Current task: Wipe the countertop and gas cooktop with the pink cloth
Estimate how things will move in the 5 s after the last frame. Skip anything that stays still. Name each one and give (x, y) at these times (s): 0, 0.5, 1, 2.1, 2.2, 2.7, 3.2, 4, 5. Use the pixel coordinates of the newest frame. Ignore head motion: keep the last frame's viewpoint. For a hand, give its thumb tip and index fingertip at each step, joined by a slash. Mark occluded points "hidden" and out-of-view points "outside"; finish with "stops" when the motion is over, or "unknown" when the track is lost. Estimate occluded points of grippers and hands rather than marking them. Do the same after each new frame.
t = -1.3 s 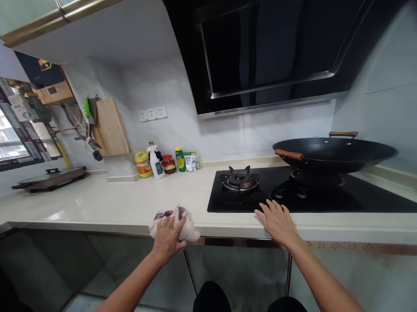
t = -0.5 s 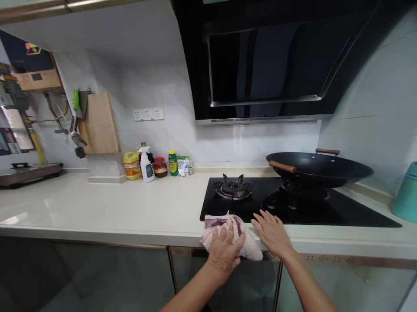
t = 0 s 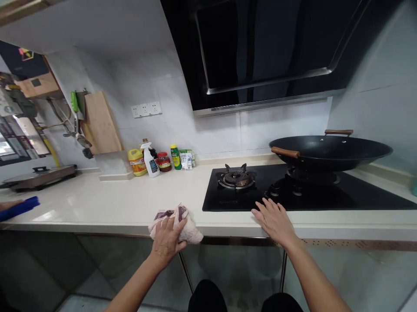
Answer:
pink cloth: (175, 224) (227, 225) (234, 222) (251, 225) (272, 226) (352, 230) (219, 228) (348, 231) (225, 217)
left hand: (180, 238)/(185, 220) (236, 244)/(238, 219) (256, 241)/(258, 219) (196, 208)/(197, 208) (196, 207)/(197, 208) (201, 208)/(201, 209) stops
right hand: (254, 212)/(257, 203) (256, 213)/(258, 204) (255, 221)/(247, 209) (250, 238)/(238, 220) (272, 238)/(259, 220) (341, 236)/(334, 218) (207, 227)/(205, 217) (339, 238)/(331, 219) (211, 207)/(214, 198)

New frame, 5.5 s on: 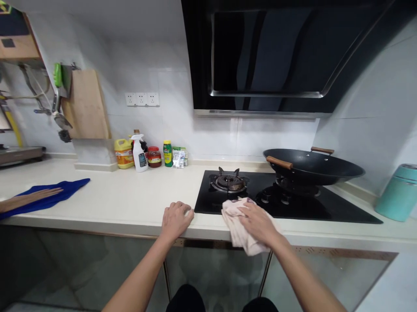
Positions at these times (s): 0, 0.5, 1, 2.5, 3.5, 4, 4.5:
pink cloth: (246, 225) (306, 220) (251, 222) (226, 228) (337, 237) (237, 231) (271, 233)
right hand: (242, 216)/(238, 209) (298, 205)/(299, 203) (241, 210)/(242, 207) (217, 238)/(213, 222) (329, 245)/(324, 227) (230, 242)/(224, 223) (275, 248)/(262, 228)

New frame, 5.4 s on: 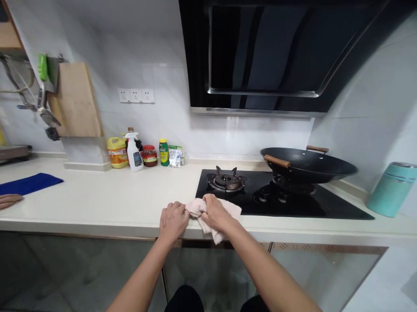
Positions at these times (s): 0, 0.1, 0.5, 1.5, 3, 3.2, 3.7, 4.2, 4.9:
pink cloth: (212, 216) (214, 216) (249, 210) (229, 211) hidden (177, 210) (194, 202) (202, 187) (205, 208)
left hand: (187, 210)/(187, 213) (186, 210)/(187, 213) (188, 210)/(189, 212) (220, 213)/(222, 196) unknown
right hand: (208, 213)/(204, 203) (208, 213)/(205, 205) (242, 202)/(242, 200) (262, 211)/(258, 205) (262, 212)/(259, 205) (262, 212)/(259, 205) (261, 213)/(260, 206) (261, 212)/(260, 205) (262, 215)/(261, 207)

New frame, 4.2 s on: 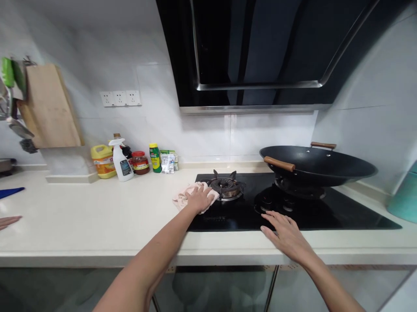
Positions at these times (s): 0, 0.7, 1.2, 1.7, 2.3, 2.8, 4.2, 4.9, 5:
pink cloth: (195, 197) (197, 225) (182, 201) (177, 212) (173, 219) (175, 196) (161, 223) (125, 252) (126, 250)
left hand: (213, 194)/(212, 189) (212, 229)/(214, 218) (196, 197)/(195, 193) (192, 212)/(195, 208) (187, 217)/(191, 210) (188, 193)/(188, 191) (179, 221)/(180, 216) (135, 255)/(140, 237) (134, 258)/(138, 232)

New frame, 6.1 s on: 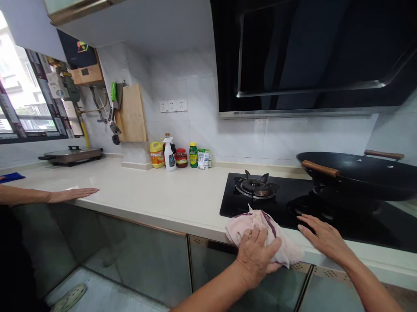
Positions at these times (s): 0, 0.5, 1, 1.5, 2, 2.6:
pink cloth: (261, 237) (182, 221) (187, 221) (259, 236) (195, 223) (185, 219)
left hand: (281, 267)/(279, 239) (187, 239)/(189, 222) (197, 236)/(197, 219) (277, 262)/(277, 238) (204, 237)/(204, 223) (199, 229)/(196, 217)

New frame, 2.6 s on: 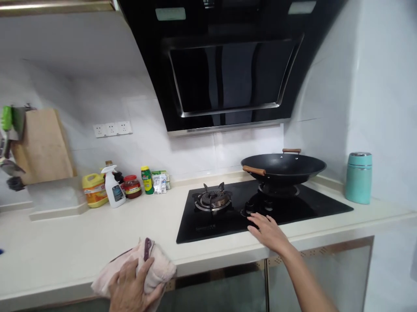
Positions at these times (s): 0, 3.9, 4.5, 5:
pink cloth: (135, 271) (201, 259) (200, 262) (289, 246)
left hand: (155, 277)/(150, 261) (160, 241)/(163, 236) (161, 240)/(162, 240) (164, 240)/(164, 240)
right hand: (250, 227)/(248, 219) (198, 268)/(193, 260) (196, 283)/(184, 258) (292, 256)/(282, 239)

